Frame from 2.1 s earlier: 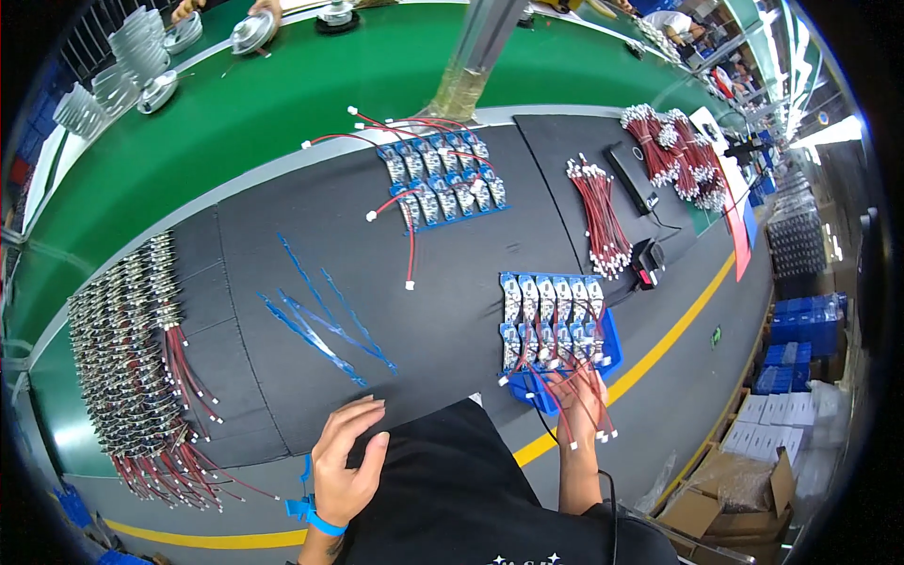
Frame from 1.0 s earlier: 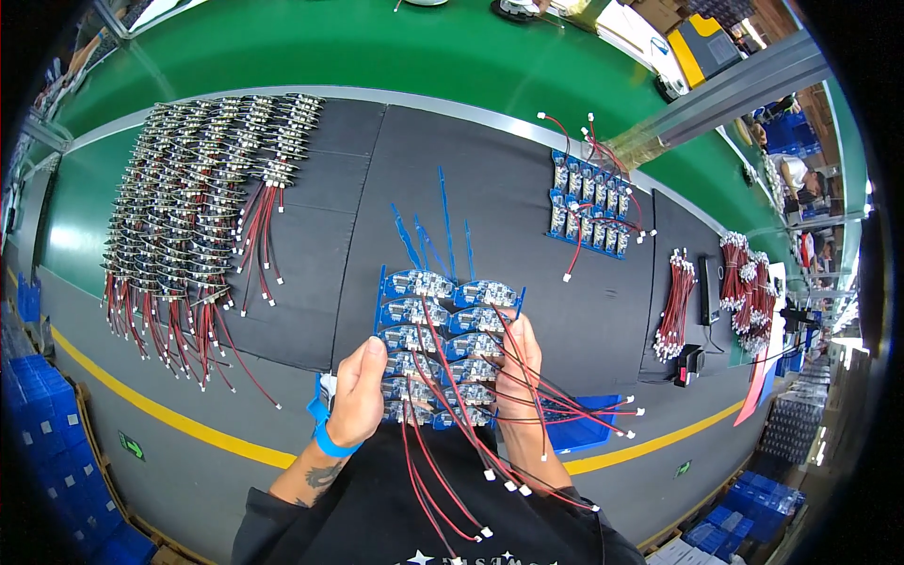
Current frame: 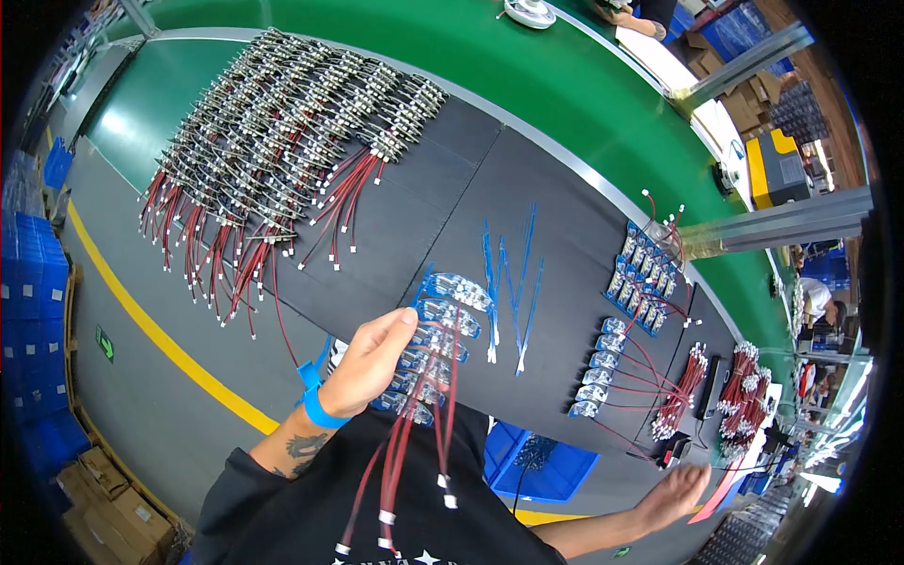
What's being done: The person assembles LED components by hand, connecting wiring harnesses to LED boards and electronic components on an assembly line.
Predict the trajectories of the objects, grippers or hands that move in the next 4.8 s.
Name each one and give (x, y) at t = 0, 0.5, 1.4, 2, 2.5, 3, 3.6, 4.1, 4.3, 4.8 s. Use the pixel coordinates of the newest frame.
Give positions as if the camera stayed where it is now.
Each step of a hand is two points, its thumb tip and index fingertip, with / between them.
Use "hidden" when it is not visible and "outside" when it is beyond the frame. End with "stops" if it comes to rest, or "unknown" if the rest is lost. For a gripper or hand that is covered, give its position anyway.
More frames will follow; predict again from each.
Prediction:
blue circuit board panel with red wires: (431, 346) (402, 373) (338, 366) (259, 346) (295, 346) (304, 360) (260, 356) (257, 355) (258, 356) (303, 336)
small circuit board with red wire: hidden (434, 321) (366, 301) (391, 171) (364, 153) hidden hidden hidden hidden hidden
small circuit board with red wire: hidden hidden hidden hidden (308, 312) (343, 294) (391, 162) hidden hidden hidden
left hand: (412, 316)/(438, 327) (382, 335)/(412, 363) (331, 321)/(353, 355) (219, 303)/(254, 313) (274, 318)/(282, 330) (300, 311)/(312, 339) (234, 307)/(257, 327) (230, 302)/(255, 326) (230, 301)/(254, 326) (296, 305)/(313, 316)
right hand: (703, 481)/(706, 462) (461, 333)/(449, 319) (394, 300)/(383, 301) (411, 183)/(412, 174) (383, 183)/(392, 170) (362, 313)/(351, 311) (398, 160)/(404, 157) (413, 145)/(416, 143) (413, 141)/(417, 139) (324, 318)/(321, 304)

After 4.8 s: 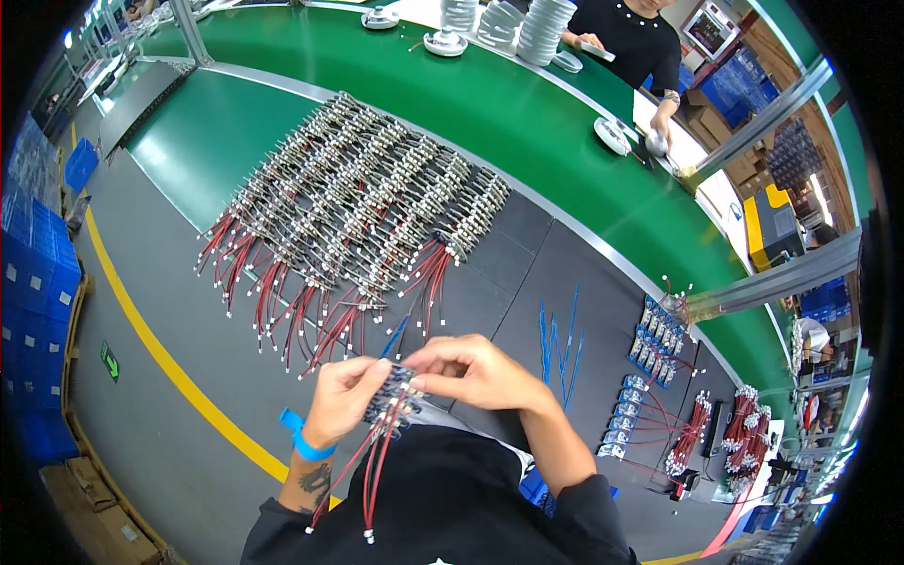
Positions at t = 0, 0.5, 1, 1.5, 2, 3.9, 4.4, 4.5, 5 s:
blue circuit board panel with red wires: (391, 393) (331, 392) (357, 393) (403, 381) (357, 392) (381, 420) (416, 391) (412, 395) (325, 393)
small circuit board with red wire: (400, 376) (434, 312) (440, 250) hidden hidden hidden hidden hidden hidden
small circuit board with red wire: hidden hidden hidden (412, 370) (360, 384) (435, 258) hidden hidden hidden
small circuit board with red wire: hidden hidden hidden hidden hidden hidden (427, 386) (423, 386) (431, 264)
small circuit board with red wire: hidden hidden hidden hidden hidden hidden (421, 404) (416, 414) (340, 408)
left hand: (384, 366)/(395, 376) (319, 347)/(333, 370) (336, 360)/(357, 371) (387, 376)/(400, 379) (341, 353)/(361, 377) (363, 397)/(386, 413) (398, 378)/(411, 392) (398, 388)/(409, 407) (302, 375)/(336, 405)
right hand: (418, 378)/(411, 366) (452, 321)/(450, 312) (449, 256)/(454, 248) (421, 367)/(416, 356) (441, 332)/(434, 322) (444, 265)/(453, 256) (448, 387)/(444, 380) (444, 390)/(438, 383) (445, 275)/(450, 267)

